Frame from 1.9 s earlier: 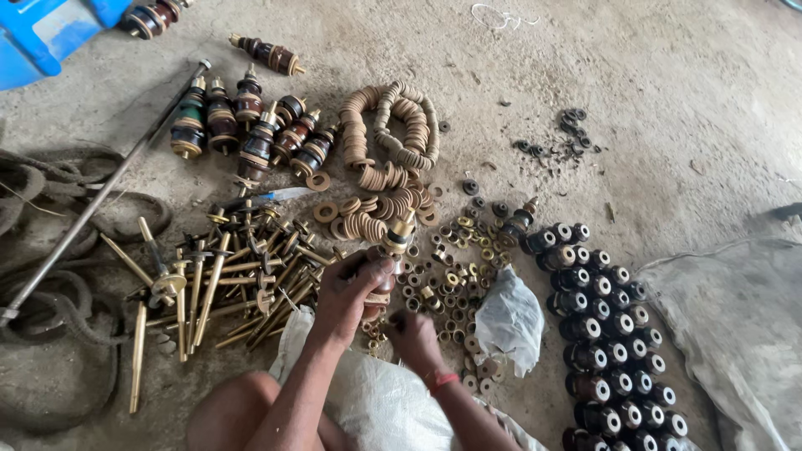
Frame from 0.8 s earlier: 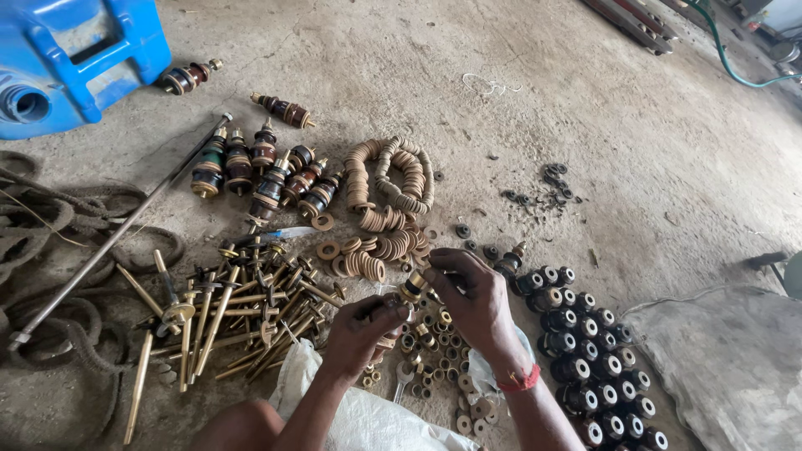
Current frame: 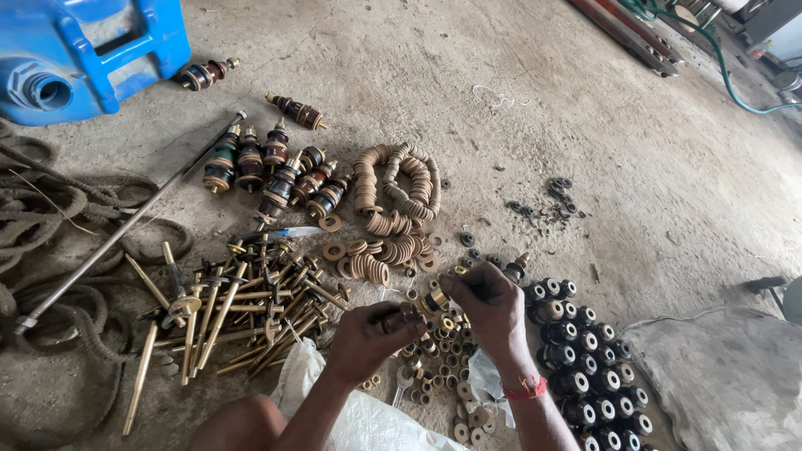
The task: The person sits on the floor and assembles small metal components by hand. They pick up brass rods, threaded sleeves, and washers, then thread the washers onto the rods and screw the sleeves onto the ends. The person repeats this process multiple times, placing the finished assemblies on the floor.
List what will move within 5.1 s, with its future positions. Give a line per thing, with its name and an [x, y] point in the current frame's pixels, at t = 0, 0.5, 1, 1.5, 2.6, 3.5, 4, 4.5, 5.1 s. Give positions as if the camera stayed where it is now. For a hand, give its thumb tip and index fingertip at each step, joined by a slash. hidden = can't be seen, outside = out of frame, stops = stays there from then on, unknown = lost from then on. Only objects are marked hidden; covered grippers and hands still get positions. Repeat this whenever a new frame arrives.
brown bushing assembly with brass rod: [416, 313] [418, 313] [399, 306] [281, 248] [344, 122] stops
brass rod with flange: hidden hidden hidden hidden [432, 324] [417, 347] [419, 358] [413, 341] [360, 252]
left hand: [418, 332]/[413, 320] [419, 332]/[415, 323] [406, 322]/[406, 317] [282, 227]/[288, 242] [395, 315]/[398, 336] [377, 292]/[389, 344] [403, 311]/[368, 316] [392, 314]/[380, 321] [334, 261]/[345, 275]
right hand: [447, 283]/[453, 284] [467, 289]/[460, 279] [460, 298]/[462, 294] [451, 347]/[448, 331] [473, 271]/[467, 266] [461, 336]/[473, 362] [454, 363]/[452, 355] [442, 333]/[432, 354] [426, 282]/[428, 273]

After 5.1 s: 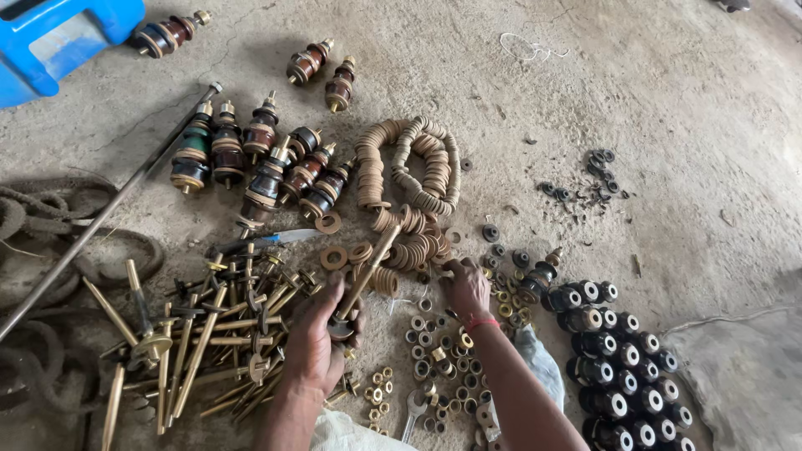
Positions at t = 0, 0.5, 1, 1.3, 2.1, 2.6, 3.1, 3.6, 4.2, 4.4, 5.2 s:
brass rod with flange: [366, 276] [427, 303] [380, 334] [399, 306] [430, 330] [451, 353] [350, 316] [363, 287] [428, 333] [444, 342] [446, 331]
tan cork washer: hidden [459, 281] [384, 352] [386, 355] [387, 365] [398, 374] hidden hidden hidden hidden hidden
black ceramic bushing: hidden hidden hidden hidden [597, 400] [434, 359] [335, 344] [340, 325] [385, 365] [389, 373] hidden
brown ceramic bushing: hidden hidden hidden hidden hidden [567, 406] hidden hidden hidden [568, 347] [415, 356]
tan cork washer: hidden hidden hidden hidden hidden hidden hidden [412, 310] [400, 349] [407, 356] hidden
left hand: [334, 290]/[349, 304] [393, 308]/[375, 340] [372, 305]/[396, 329] [384, 332]/[399, 327] [391, 331]/[399, 344] [383, 320]/[433, 339] [319, 323]/[337, 305] [324, 291]/[344, 294] [373, 323]/[408, 321] [385, 330]/[416, 328] [385, 351]/[402, 326]
right hand: [441, 282]/[443, 270] [482, 291]/[478, 280] [583, 350]/[582, 337] [595, 446]/[615, 450] [591, 414]/[585, 385] outside/[532, 359] [395, 298]/[395, 294] [415, 282]/[412, 279] [524, 364]/[542, 280] [535, 348]/[584, 270] [449, 371]/[451, 342]

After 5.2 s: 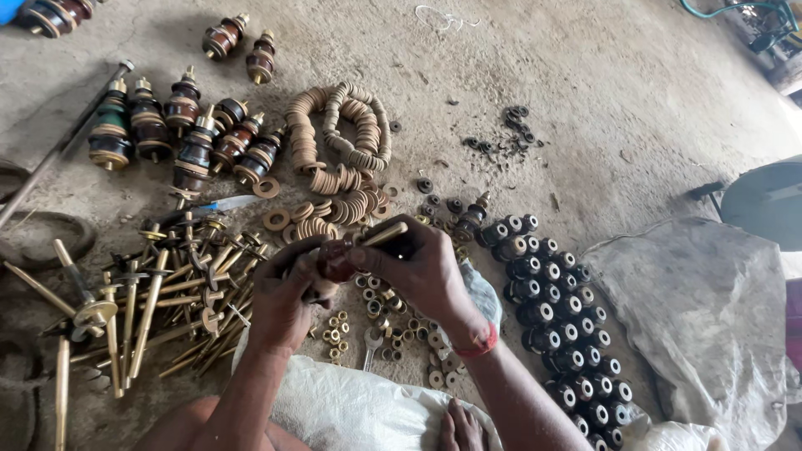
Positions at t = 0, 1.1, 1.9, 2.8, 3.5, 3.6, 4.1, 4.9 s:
brass rod with flange: [366, 243] [391, 278] [415, 300] [327, 234] [332, 235] [325, 234] [332, 239] [323, 238]
black ceramic bushing: hidden [325, 306] hidden [298, 283] [299, 283] [293, 287] stops
brown ceramic bushing: [336, 261] [362, 286] [383, 303] [310, 259] stops
tan cork washer: hidden [337, 298] hidden [302, 273] [304, 273] [297, 276] stops
small cork washer: hidden [429, 271] [410, 301] [324, 237] [329, 238] [323, 238] [329, 242] [321, 241]
left hand: [310, 263]/[328, 247] [334, 263]/[348, 274] [362, 278]/[374, 288] [279, 237]/[304, 242] [279, 240]/[304, 241] [277, 238]/[302, 243] [284, 239]/[303, 245] [278, 244]/[296, 247]
right hand: [358, 254]/[363, 239] [436, 288]/[435, 247] [408, 318]/[409, 292] [376, 328]/[379, 311] [365, 329]/[358, 323] [366, 331]/[363, 323] [457, 341]/[455, 337] [448, 304]/[440, 306]

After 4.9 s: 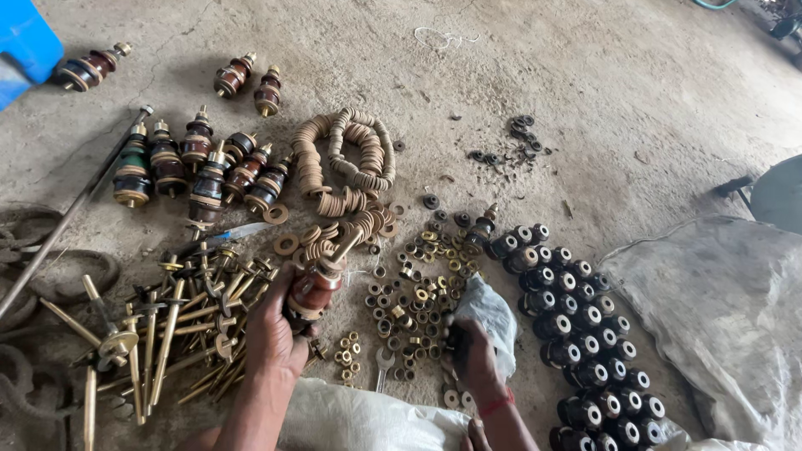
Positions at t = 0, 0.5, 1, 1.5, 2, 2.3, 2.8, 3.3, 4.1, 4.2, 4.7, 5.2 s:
brass rod with flange: [330, 266] [334, 264] [340, 251] [357, 319] [358, 279] [376, 281] [382, 287] [385, 291] [392, 303] [388, 293] [348, 273] [352, 277]
black ceramic bushing: [301, 314] [304, 306] [307, 292] [317, 304] [327, 316] [332, 323] [334, 325] hidden hidden hidden [312, 309] [320, 316]
brown ceramic bushing: [315, 289] [317, 286] [322, 270] [339, 339] [340, 300] [353, 299] [355, 303] [357, 306] [370, 314] [363, 306] [330, 289] [337, 292]
tan cork washer: [306, 306] [308, 299] [312, 283] hidden hidden hidden hidden hidden hidden hidden hidden [327, 307]
small cork washer: [327, 268] [332, 266] [339, 252] hidden hidden hidden hidden hidden hidden hidden hidden hidden
brass cap washer: hidden hidden hidden hidden hidden [378, 281] [385, 285] [388, 290] [392, 300] [384, 296] [350, 271] [356, 275]
left hand: [285, 274]/[304, 275] [285, 268]/[302, 270] [295, 246]/[316, 255] [317, 317]/[334, 323] [316, 280]/[332, 290] [329, 280]/[342, 290] [335, 282]/[347, 294] [338, 286]/[346, 297] [356, 297]/[359, 293] [348, 290]/[351, 287] [309, 266]/[316, 273] [314, 275]/[325, 280]
right hand: [459, 324]/[450, 326] [421, 262]/[423, 250] [423, 237]/[426, 231] [395, 285]/[396, 274] [444, 261]/[432, 267] [418, 276]/[412, 253] [428, 282]/[427, 254] [428, 290]/[425, 263] [400, 319]/[398, 295] [403, 301]/[396, 279] [385, 310]/[385, 293] [377, 262]/[380, 237]

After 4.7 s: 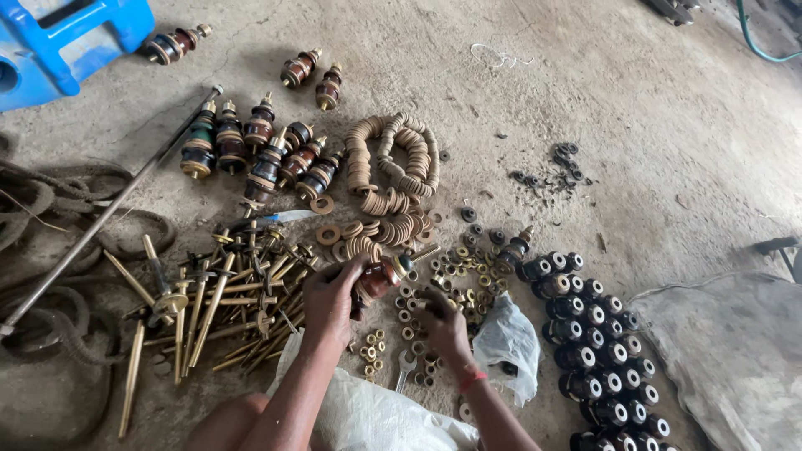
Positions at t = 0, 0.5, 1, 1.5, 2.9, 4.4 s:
brass rod with flange: [395, 268] [400, 273] [379, 261] [391, 265] [406, 279] [412, 291]
brown ceramic bushing: [376, 281] [384, 285] [366, 275] [375, 279] [387, 286] [393, 297]
tan cork washer: hidden [372, 297] [357, 286] [365, 291] hidden hidden
brass cap washer: [397, 267] [404, 271] [383, 257] [393, 262] [409, 277] [416, 291]
threaded brass sleeve: hidden [427, 261] [395, 246] [405, 255] [421, 273] [430, 288]
left hand: [361, 255]/[364, 263] [365, 265]/[372, 272] [342, 253]/[354, 262] [357, 259]/[363, 265] [374, 264]/[378, 273] [383, 271]/[383, 287]
right hand: [420, 311]/[421, 294] [431, 261]/[435, 238] [382, 333]/[385, 330] [441, 254]/[438, 239] [457, 261]/[451, 255] [458, 279]/[457, 267]

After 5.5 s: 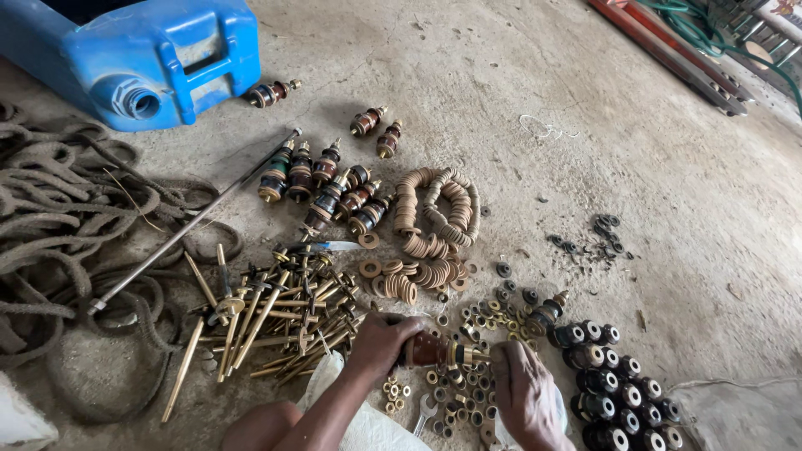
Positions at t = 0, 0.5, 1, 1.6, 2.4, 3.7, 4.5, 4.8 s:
brass rod with flange: [446, 352] [449, 352] [448, 351] [434, 340] [311, 166] [346, 115] stops
brown ceramic bushing: [429, 350] [428, 350] [429, 349] [417, 340] [310, 169] [343, 114] stops
threaded brass sleeve: [466, 355] [464, 359] [465, 358] [454, 344] [311, 153] hidden hidden hidden
brass rod with flange: hidden hidden hidden hidden hidden [398, 275] [450, 309] [421, 297]
left hand: [416, 322]/[420, 332] [417, 325]/[416, 342] [417, 323]/[414, 337] [407, 316]/[403, 334] [298, 157]/[301, 169] [386, 287]/[390, 318] [409, 303]/[430, 332] [410, 311]/[437, 326]
right hand: [496, 349]/[497, 355] [495, 348]/[496, 366] [497, 346]/[489, 368] [485, 344]/[474, 353] [358, 380]/[365, 357] [463, 305]/[462, 295] [456, 337]/[449, 317] [531, 380]/[526, 393]

